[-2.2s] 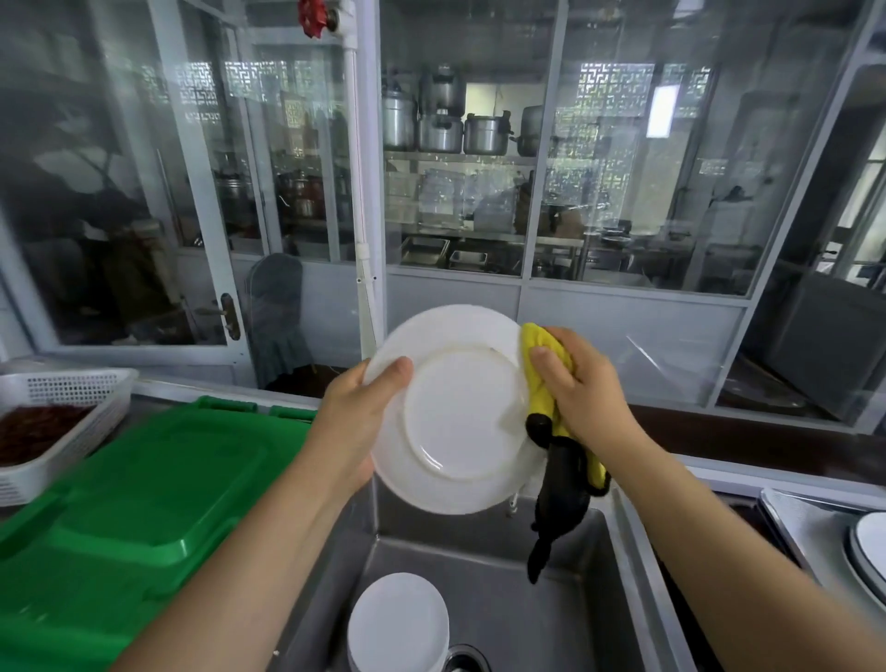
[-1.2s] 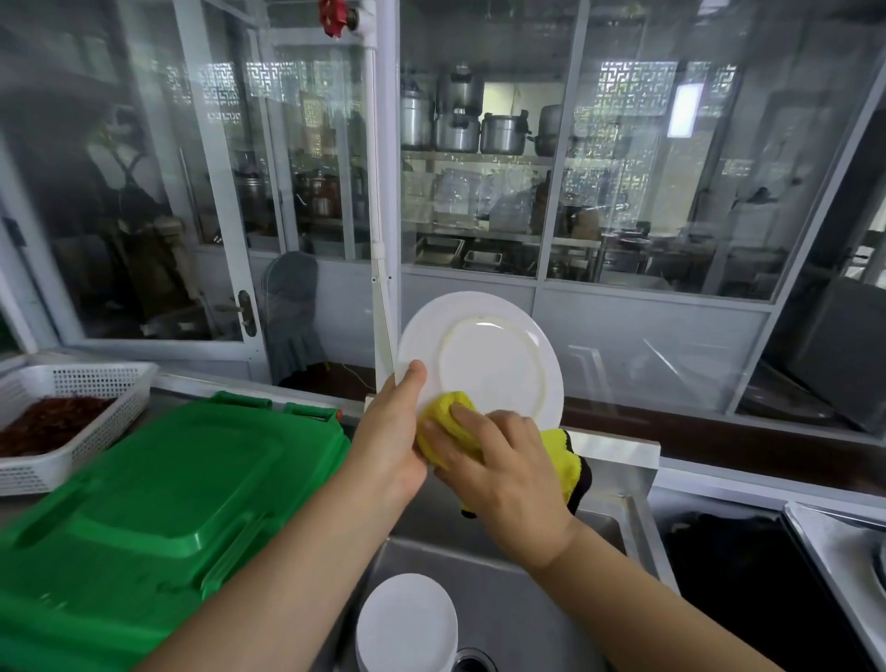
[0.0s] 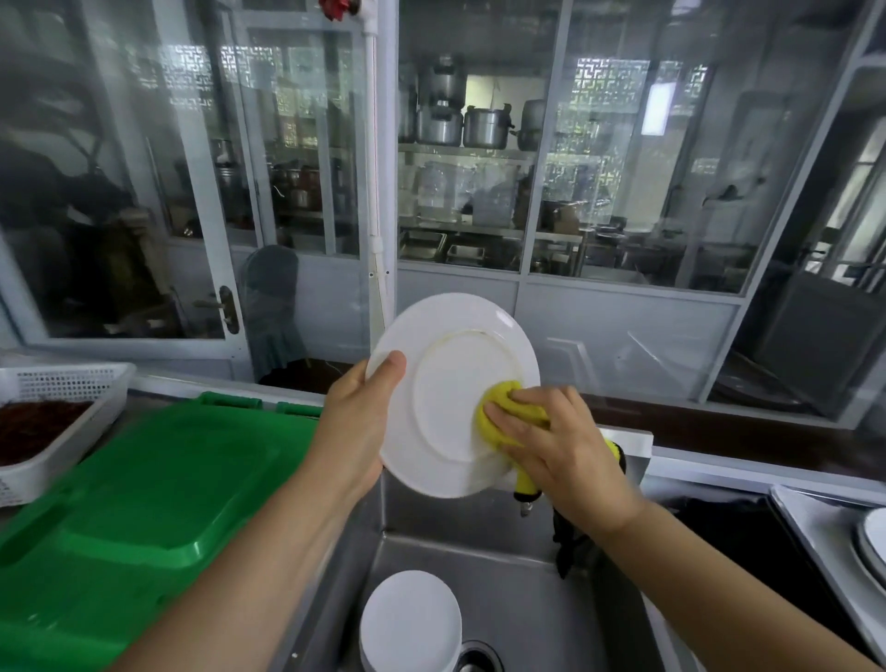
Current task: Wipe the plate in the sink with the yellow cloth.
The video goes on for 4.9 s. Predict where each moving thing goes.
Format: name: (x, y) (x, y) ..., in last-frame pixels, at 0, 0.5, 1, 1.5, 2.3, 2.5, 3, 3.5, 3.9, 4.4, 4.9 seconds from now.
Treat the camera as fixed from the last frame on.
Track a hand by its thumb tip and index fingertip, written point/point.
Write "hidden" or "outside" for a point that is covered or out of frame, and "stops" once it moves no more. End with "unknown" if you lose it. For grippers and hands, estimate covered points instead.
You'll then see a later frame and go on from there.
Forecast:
yellow cloth with black trim: (526, 436) (519, 470) (849, 628) outside outside outside outside outside (758, 638) (509, 614) (488, 619)
white round plate: (454, 395) (483, 457) (617, 535) outside outside outside outside outside outside hidden hidden
left hand: (397, 349)/(412, 349) (431, 397)/(440, 397) (599, 472)/(608, 475) outside outside outside outside outside (611, 644)/(602, 631) (392, 648)/(391, 658) (381, 654)/(375, 670)
right hand: (505, 431)/(494, 403) (501, 473)/(492, 442) (830, 628)/(832, 582) outside outside outside outside outside (735, 609)/(728, 575) (499, 600)/(497, 576) (480, 607)/(479, 586)

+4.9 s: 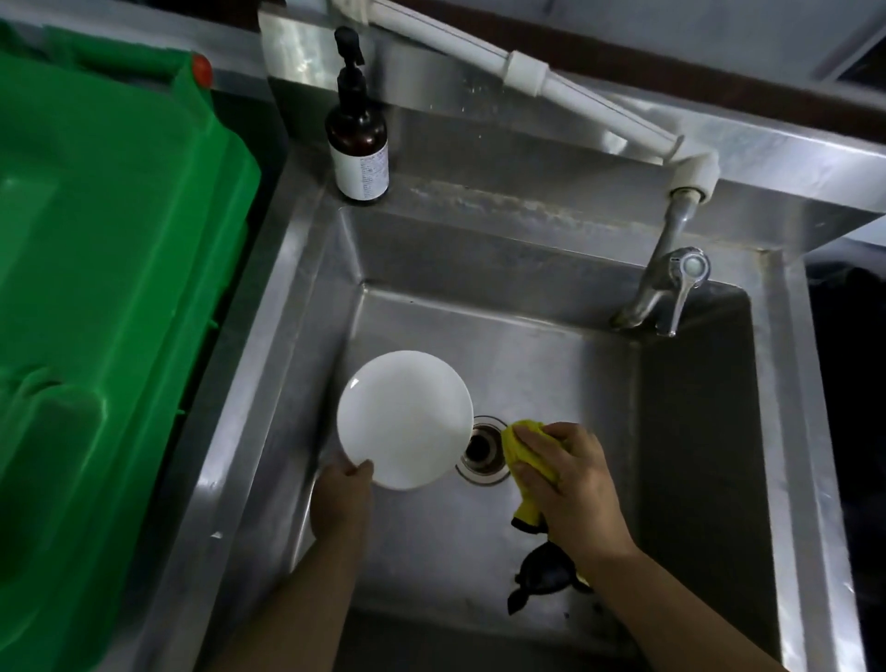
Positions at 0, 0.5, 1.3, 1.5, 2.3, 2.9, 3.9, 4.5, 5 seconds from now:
yellow cloth with black trim: (532, 485) (541, 484) (639, 537) (719, 578) hidden hidden hidden hidden hidden
white round plate: (406, 418) (408, 419) (428, 386) (456, 394) hidden hidden hidden hidden hidden
left hand: (368, 463)/(362, 472) (376, 459)/(370, 452) (356, 417)/(365, 417) (362, 457)/(380, 452) unknown
right hand: (519, 464)/(519, 429) (529, 461)/(529, 431) (622, 502)/(620, 465) (694, 537)/(694, 498) unknown

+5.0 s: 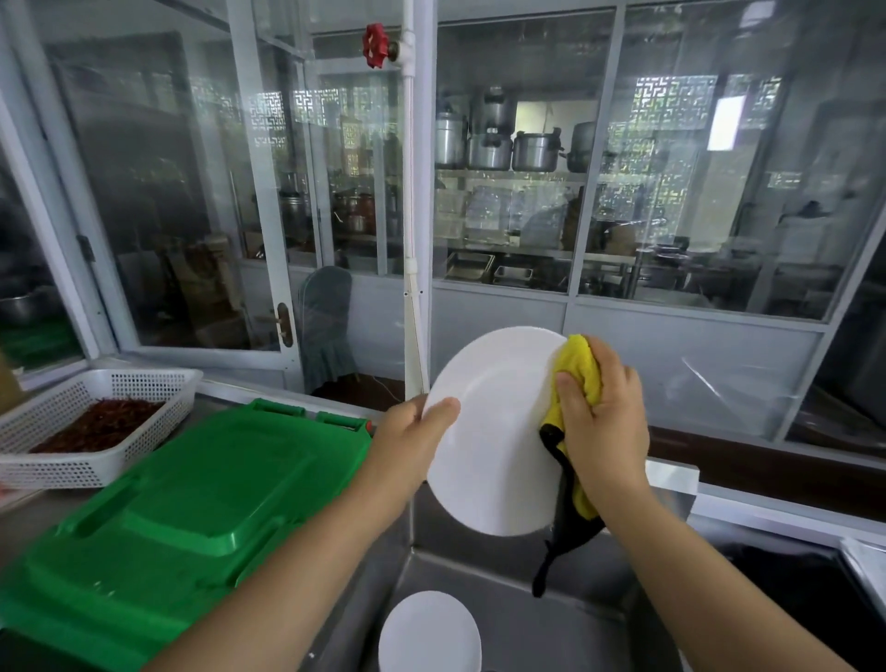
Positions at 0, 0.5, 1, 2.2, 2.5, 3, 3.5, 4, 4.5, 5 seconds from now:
yellow cloth with black trim: (573, 423) (574, 401) (584, 413) (602, 459) (546, 509) (598, 507) (602, 559) (556, 532) (569, 524) (560, 512)
white round plate: (507, 431) (507, 448) (504, 442) (508, 469) (517, 462) (498, 488) (499, 494) (487, 484) (498, 478) (507, 470)
left hand: (461, 395)/(467, 411) (462, 375)/(461, 420) (429, 370)/(451, 416) (442, 399)/(467, 429) (442, 401)/(474, 425) (433, 418)/(455, 438) (439, 443)/(451, 463) (462, 435)/(475, 455) (447, 430)/(455, 439) (456, 413)/(467, 421)
right hand: (565, 371)/(582, 336) (527, 365)/(530, 325) (518, 394)/(526, 353) (565, 448)/(562, 390) (469, 509)/(449, 451) (567, 503)/(551, 462) (553, 477)/(557, 448) (523, 524)/(508, 485) (535, 527)/(541, 486) (516, 522)/(497, 487)

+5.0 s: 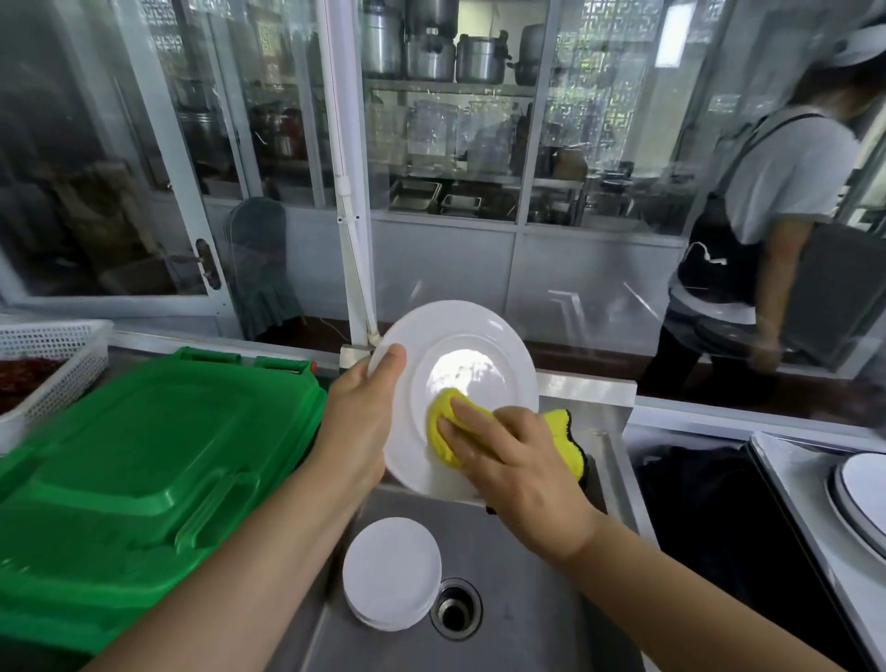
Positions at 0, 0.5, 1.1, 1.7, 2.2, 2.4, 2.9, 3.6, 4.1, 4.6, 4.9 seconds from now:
yellow cloth with black trim: (509, 436) (507, 423) (490, 380) (556, 399) (513, 358) (553, 382) (567, 392) (554, 394) (557, 357) (555, 411) (507, 424)
white round plate: (454, 399) (461, 407) (457, 439) (460, 387) (457, 407) (460, 369) (467, 404) (453, 342) (463, 371) (432, 356) (459, 356)
left hand: (397, 343)/(410, 350) (406, 346)/(420, 354) (454, 369)/(453, 388) (420, 365)/(433, 352) (471, 348)/(455, 363) (439, 309)/(438, 326) (451, 341)/(447, 347) (384, 289)/(398, 292) (411, 317)/(422, 321) (365, 299)/(377, 302) (390, 326)/(406, 338)
right hand: (465, 450)/(444, 418) (457, 430)/(437, 398) (454, 350)/(444, 318) (510, 356)/(541, 312) (473, 367)/(471, 293) (514, 329)/(547, 267) (510, 363)/(533, 296) (550, 357)/(563, 306) (502, 342)/(502, 298) (514, 409)/(507, 368) (439, 422)/(426, 385)

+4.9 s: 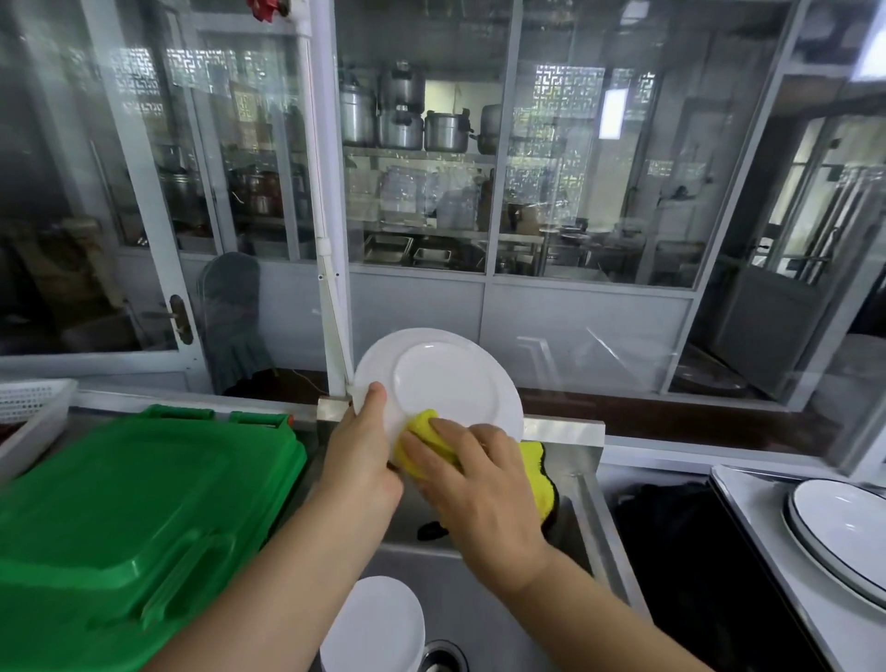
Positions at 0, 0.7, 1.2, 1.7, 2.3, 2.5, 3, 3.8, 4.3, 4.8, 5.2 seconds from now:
yellow cloth with black trim: (485, 464) (512, 422) (489, 510) (784, 601) outside outside outside outside outside (552, 583) (455, 600)
white round plate: (438, 403) (445, 452) (455, 466) (569, 520) outside outside outside outside outside hidden hidden
left hand: (374, 378)/(388, 388) (392, 392)/(404, 398) (401, 403)/(410, 409) (526, 444)/(536, 448) outside outside outside outside outside/(841, 668) (420, 626)/(415, 619) (339, 662)/outside
right hand: (422, 466)/(409, 432) (497, 393)/(494, 354) (463, 517)/(443, 476) (775, 614)/(773, 555) outside outside outside outside outside (539, 555)/(531, 527) (447, 583)/(446, 565)

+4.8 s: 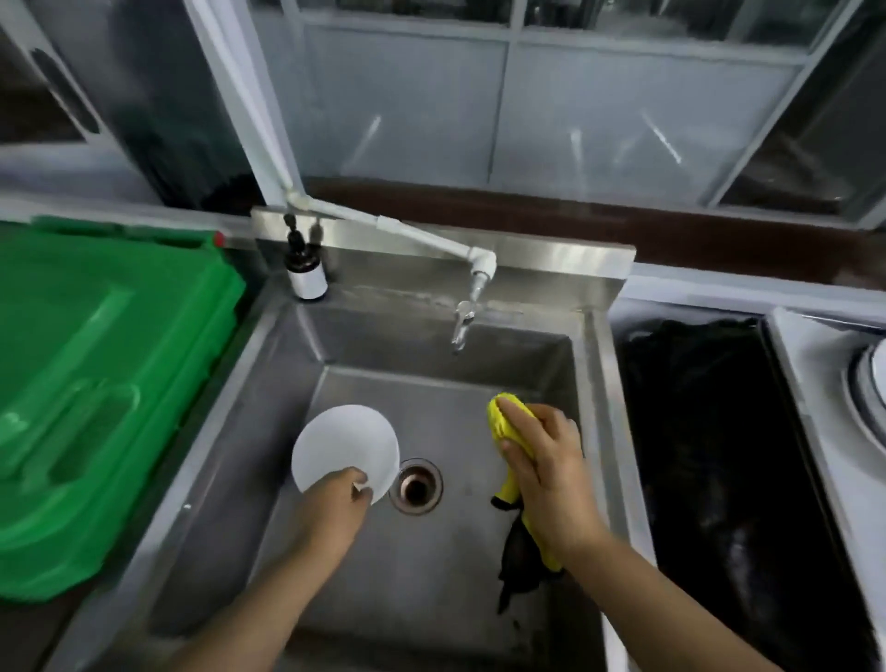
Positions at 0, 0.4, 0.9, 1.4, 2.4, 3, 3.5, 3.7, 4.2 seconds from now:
yellow cloth with black trim: (516, 471) (410, 455) (415, 464) (427, 459) (612, 373) (522, 172) (519, 90) (332, 112) (474, 121)
white round plate: (345, 453) (345, 453) (340, 458) (352, 445) (420, 288) (430, 223) (324, 187) (369, 186) (319, 165)
left hand: (365, 483)/(363, 471) (302, 487)/(302, 498) (302, 487)/(305, 495) (313, 450)/(313, 459) (312, 256)/(328, 303) outside/(272, 153) outside/(43, 133) outside/(88, 91) outside/(5, 42)
right hand: (505, 437)/(500, 400) (402, 437)/(404, 417) (409, 448)/(412, 427) (423, 444)/(426, 417) (597, 336)/(615, 262) (321, 130)/outside (413, 89)/outside (164, 98)/outside outside

